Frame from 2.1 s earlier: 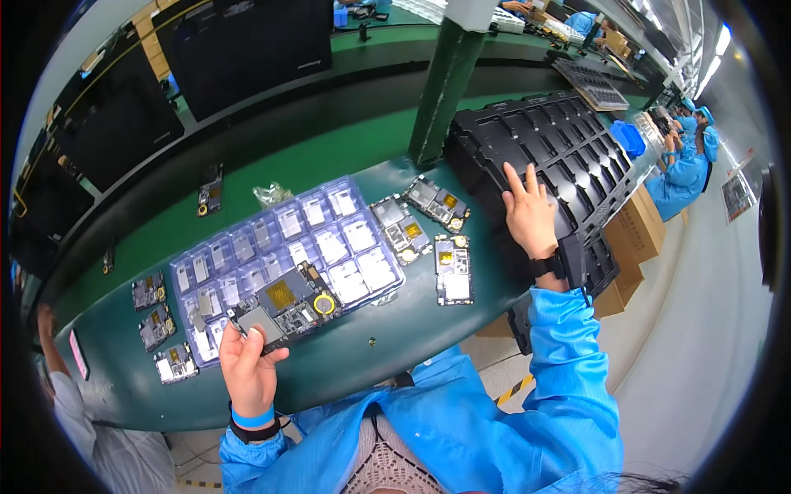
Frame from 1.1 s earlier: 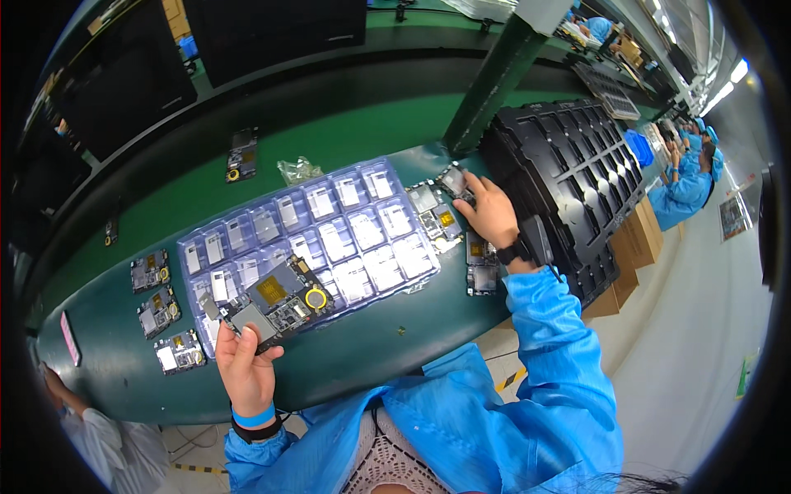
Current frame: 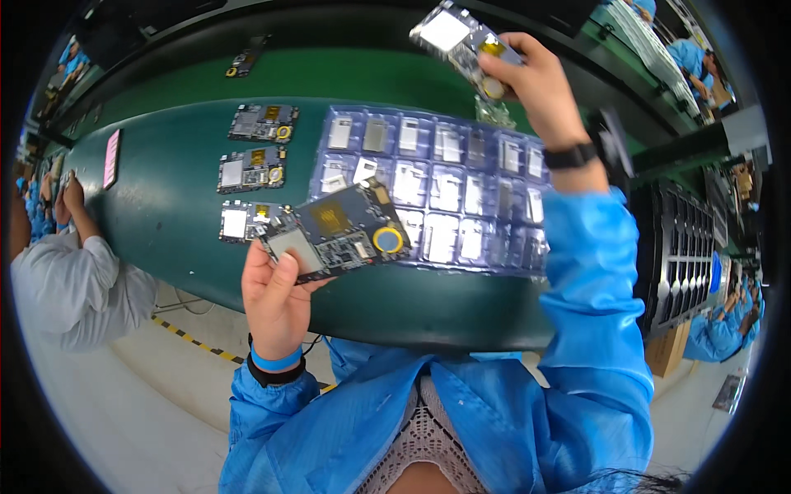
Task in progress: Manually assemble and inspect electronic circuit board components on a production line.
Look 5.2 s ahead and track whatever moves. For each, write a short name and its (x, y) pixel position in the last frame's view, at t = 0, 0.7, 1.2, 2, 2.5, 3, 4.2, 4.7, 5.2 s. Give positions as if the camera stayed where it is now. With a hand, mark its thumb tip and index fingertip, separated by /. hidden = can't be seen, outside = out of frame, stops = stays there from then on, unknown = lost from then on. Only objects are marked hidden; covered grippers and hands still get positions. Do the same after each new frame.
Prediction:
circuit board with yellow ring: (336, 231) (324, 189) (242, 219) (442, 236) (527, 288) (495, 259) (500, 273) (501, 272) (506, 267)
circuit board with silver shield: (467, 47) (496, 312) stops
small metal shield cover: hidden hidden hidden (527, 227) (530, 287) (533, 255) (504, 264) stops
left hand: (286, 251)/(288, 223) (285, 237)/(266, 190) (223, 265)/(200, 235) (416, 267)/(391, 214) (495, 291)/(493, 235) (476, 281)/(461, 229) (487, 289)/(484, 241) (489, 290)/(487, 244) (490, 278)/(480, 253)
right hand: (481, 60)/(490, 50) (510, 306)/(524, 291) (358, 185)/(376, 171) (550, 216)/(537, 217) (540, 286)/(537, 282) (543, 265)/(545, 256) (519, 263)/(520, 256) (518, 262)/(522, 255) (518, 266)/(529, 260)

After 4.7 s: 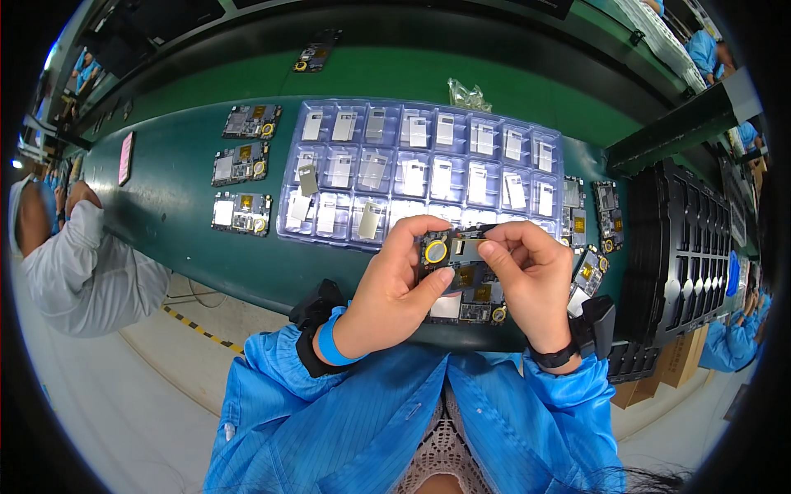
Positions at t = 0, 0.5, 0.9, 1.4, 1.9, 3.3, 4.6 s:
circuit board with yellow ring: (463, 257) (466, 250) (464, 254) (463, 256) (463, 254) (471, 258) (682, 212)
left hand: (449, 275)/(446, 225) (447, 261)/(437, 234) (445, 262)/(433, 236) (446, 263)/(433, 237) (445, 261)/(433, 234) (449, 267)/(448, 238) (496, 242)/(485, 193)
right hand: (485, 246)/(490, 240) (481, 249)/(495, 244) (484, 251)/(494, 248) (484, 251)/(496, 249) (484, 252)/(496, 249) (485, 258)/(504, 240) (684, 226)/(685, 226)

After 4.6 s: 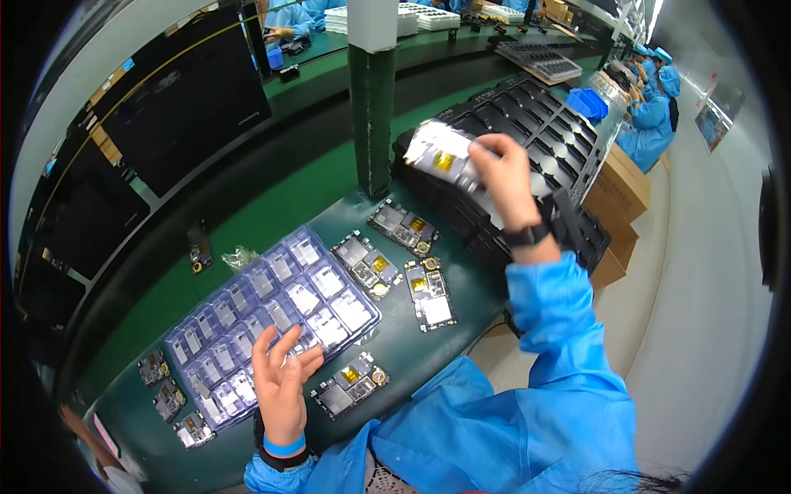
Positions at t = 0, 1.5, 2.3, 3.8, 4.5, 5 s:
circuit board with yellow ring: hidden (201, 238) (162, 436) (279, 384) stops
small metal shield cover: (200, 388) (200, 388) (200, 388) (284, 373) stops
left hand: (290, 355)/(272, 326) (246, 379)/(239, 365) (170, 474)/(159, 458) (281, 392)/(275, 369) stops
right hand: (458, 165)/(463, 160) (193, 237)/(204, 224) (212, 376)/(217, 366) (298, 362)/(298, 355) stops

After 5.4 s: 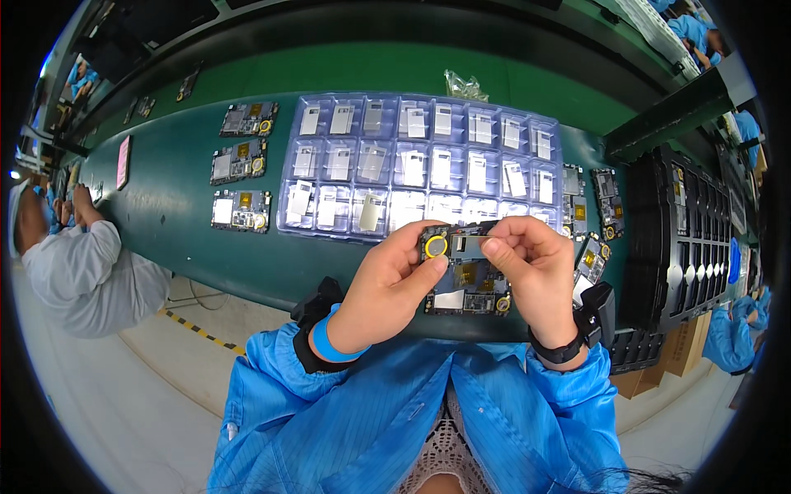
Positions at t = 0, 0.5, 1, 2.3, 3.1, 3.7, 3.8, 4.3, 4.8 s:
circuit board with yellow ring: (467, 254) (466, 256) (467, 255) (459, 250) (465, 252) (679, 270) (666, 275) (672, 261) hidden
left hand: (443, 262)/(452, 230) (445, 262)/(452, 229) (449, 261)/(451, 231) (446, 252)/(441, 239) (454, 248)/(449, 235) (421, 210)/(412, 179) (408, 207)/(402, 178) (310, 195)/(301, 170) (334, 222)/(330, 199)
right hand: (485, 243)/(489, 237) (486, 243)/(489, 238) (485, 244)/(491, 234) (483, 243)/(507, 243) (483, 248)/(494, 235) (695, 283)/(700, 280) (684, 283)/(688, 283) (679, 280)/(690, 281) (266, 51)/(283, 43)

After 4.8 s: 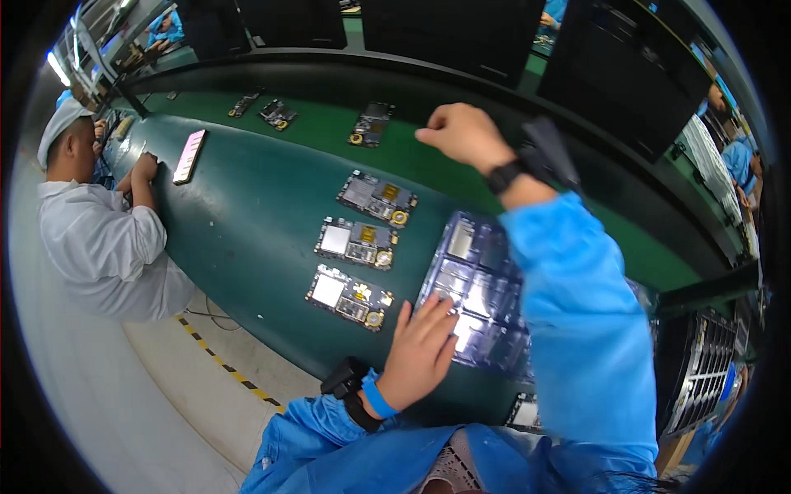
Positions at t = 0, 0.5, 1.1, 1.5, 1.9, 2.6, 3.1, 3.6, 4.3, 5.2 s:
circuit board with yellow ring: (371, 125) (382, 125) (472, 303) (384, 289) (410, 292) (556, 397) (568, 400) (565, 399) (574, 389) (571, 388)
small metal shield cover: hidden hidden hidden hidden (507, 350) (575, 384) (567, 389) stops
left hand: (453, 339)/(456, 319) (454, 348)/(460, 320) (409, 335)/(429, 306) (337, 341)/(349, 303) (370, 337)/(377, 300) (538, 387)/(545, 375) (550, 396)/(558, 380) (550, 397)/(559, 381) (557, 395)/(555, 380) (559, 396)/(556, 388)
right hand: (423, 134)/(437, 130) (373, 127)/(386, 127) (471, 335)/(472, 321) (479, 344)/(504, 335) (509, 346)/(515, 344) (585, 389)/(589, 375) (578, 389)/(580, 379) unknown

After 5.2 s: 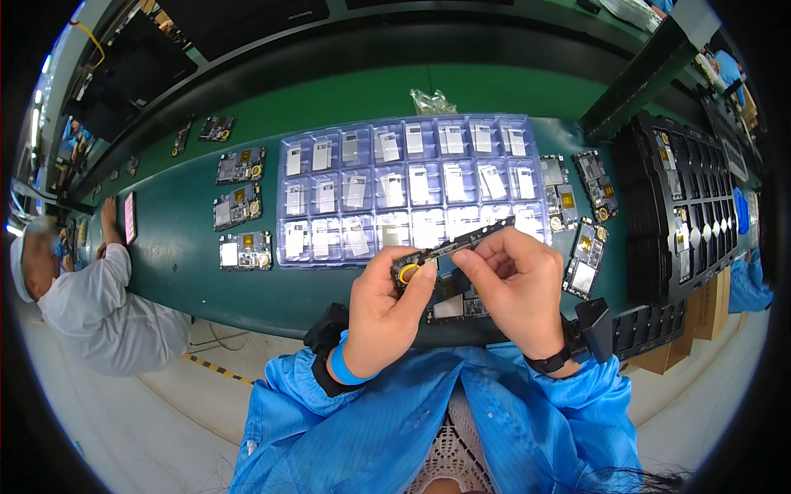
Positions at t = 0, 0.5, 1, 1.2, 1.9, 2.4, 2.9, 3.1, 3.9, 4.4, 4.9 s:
circuit board with yellow ring: (451, 254) (454, 269) (462, 260) (466, 257) (695, 234) (706, 239) (702, 241) (700, 243) (683, 252) stops
circuit board with yellow ring: (218, 127) (218, 127) (218, 127) (218, 127) (218, 127) (218, 127) (253, 112) (260, 118) (305, 190) (289, 215) (382, 257)
small metal shield cover: (446, 262) (446, 269) (462, 256) (473, 256) hidden hidden hidden hidden hidden hidden hidden
small metal shield cover: hidden hidden hidden hidden hidden hidden hidden hidden hidden (395, 238) (427, 224)
left hand: (432, 268)/(427, 259) (430, 271)/(425, 266) (450, 261)/(445, 248) (460, 261)/(453, 245) (386, 227)/(377, 202) (324, 237)/(320, 220) (343, 252)/(336, 232) (342, 255)/(332, 234) (269, 234)/(277, 209) (249, 257)/(251, 234) (354, 264)/(361, 242)
right hand: (466, 256)/(482, 258) (462, 265)/(479, 246) (480, 260)/(491, 241) (494, 260)/(505, 240) (699, 238)/(707, 244) (723, 201)/(733, 202) (271, 108)/(280, 90) (271, 121)/(279, 99) (351, 222)/(365, 222) (393, 242)/(407, 235) (448, 229)/(445, 217)

